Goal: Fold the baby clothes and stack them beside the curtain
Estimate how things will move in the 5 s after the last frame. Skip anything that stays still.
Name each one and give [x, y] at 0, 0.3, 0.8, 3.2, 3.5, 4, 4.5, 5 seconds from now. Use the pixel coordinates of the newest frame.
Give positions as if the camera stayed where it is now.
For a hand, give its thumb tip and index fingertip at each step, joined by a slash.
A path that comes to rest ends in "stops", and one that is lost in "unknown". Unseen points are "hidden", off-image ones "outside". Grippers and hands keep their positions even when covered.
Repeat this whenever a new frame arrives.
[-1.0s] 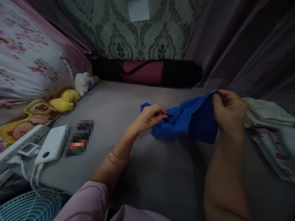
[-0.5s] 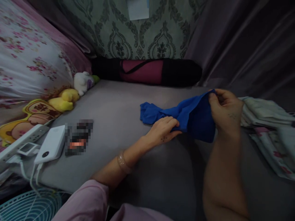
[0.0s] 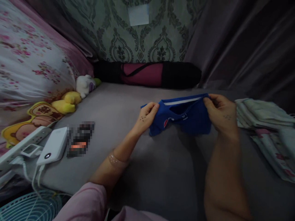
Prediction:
blue Pepsi baby T-shirt: [180, 117] [176, 119] [176, 88] [159, 143] [161, 143] [161, 135] [160, 135] [162, 136]
left hand: [160, 105]/[161, 112] [155, 110]/[153, 110] [137, 32]/[143, 35] [143, 102]/[143, 103] [144, 103]/[144, 104] [147, 97]/[146, 97] [134, 100]/[133, 105] [130, 105]/[129, 105]
right hand: [204, 98]/[203, 96] [193, 103]/[193, 105] [248, 29]/[236, 28] [178, 106]/[176, 106] [176, 106]/[175, 106] [177, 102]/[177, 103] [188, 107]/[190, 114] [202, 108]/[197, 110]

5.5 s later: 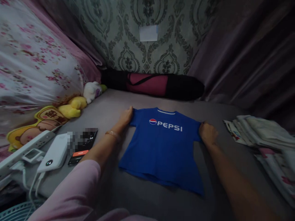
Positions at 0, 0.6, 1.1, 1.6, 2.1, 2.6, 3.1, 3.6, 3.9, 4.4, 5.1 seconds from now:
left hand: [134, 110]/[133, 110] [153, 118]/[155, 114] [109, 145]/[110, 138] [88, 153]/[82, 149] [128, 169]/[122, 152] [123, 169]/[126, 153] [120, 165]/[127, 159] [124, 160]/[126, 157] [125, 160]/[123, 155] [126, 156]/[125, 151] [145, 173]/[154, 162]
right hand: [202, 123]/[202, 125] [174, 119]/[174, 114] [185, 131]/[184, 122] [199, 156]/[198, 144] [188, 184]/[191, 166] [198, 191]/[194, 172] [202, 189]/[197, 185] [199, 181]/[203, 185] [201, 180]/[205, 184] [203, 179]/[203, 179] [170, 207]/[163, 180]

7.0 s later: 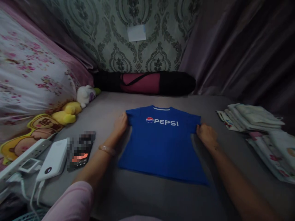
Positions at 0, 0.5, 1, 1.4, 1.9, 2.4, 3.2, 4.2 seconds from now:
left hand: [127, 116]/[126, 116] [156, 116]/[153, 110] [142, 110]/[139, 106] [131, 113]/[129, 109] [129, 116]/[125, 116] [130, 117]/[126, 119] [133, 118]/[129, 115] [139, 120]/[140, 118]
right hand: [198, 125]/[201, 128] [157, 119]/[158, 113] [178, 116]/[181, 111] [191, 119]/[193, 115] [178, 118]/[180, 113] [167, 113]/[172, 108] [139, 111]/[142, 106] [153, 148]/[155, 137]

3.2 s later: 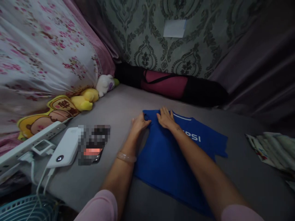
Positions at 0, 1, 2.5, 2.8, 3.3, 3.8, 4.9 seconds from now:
blue Pepsi baby T-shirt: [177, 155] [177, 154] [182, 156] [180, 154] [183, 157] [180, 157] [185, 159]
left hand: [151, 121]/[146, 116] [159, 126]/[159, 123] [233, 152]/[224, 143] [225, 144]/[226, 144] [203, 120]/[202, 121] [194, 126]/[189, 122] [200, 215]/[197, 214]
right hand: [158, 114]/[162, 109] [174, 164]/[175, 149] [239, 215]/[230, 217] [228, 208]/[226, 204] [224, 211]/[217, 195] [210, 208]/[201, 193] [220, 199]/[211, 197]

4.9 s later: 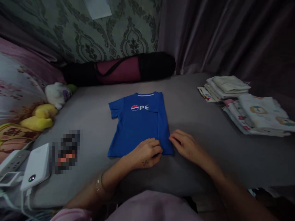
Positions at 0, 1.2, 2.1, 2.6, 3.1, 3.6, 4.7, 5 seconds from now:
left hand: [161, 154]/[161, 155] [168, 170]/[174, 149] [168, 168]/[171, 155] [157, 148]/[159, 140] [116, 126]/[114, 127] [118, 132]/[114, 134] [118, 136]/[115, 140] [118, 138]/[115, 142]
right hand: [171, 138]/[169, 141] [150, 100]/[154, 95] [152, 101]/[156, 96] [145, 103]/[147, 97] [151, 110]/[153, 103] [151, 144]/[149, 131] [108, 110]/[110, 108] [111, 108]/[111, 107]

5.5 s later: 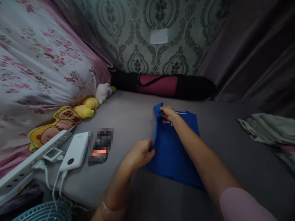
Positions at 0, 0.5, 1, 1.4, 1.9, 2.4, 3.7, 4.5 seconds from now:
blue Pepsi baby T-shirt: [176, 146] [183, 147] stops
left hand: [154, 151]/[152, 152] [175, 163]/[176, 159] [176, 169]/[178, 163] [173, 175]/[175, 170] [182, 172]/[178, 172] [175, 171]/[178, 163] [174, 167]/[172, 168] [182, 176]/[176, 180]
right hand: [160, 109]/[159, 109] [175, 112]/[175, 110] [179, 117]/[181, 113] [179, 118]/[181, 115] [182, 114]/[181, 110] [161, 114]/[162, 110] [184, 114]/[186, 112] [166, 124]/[167, 116]

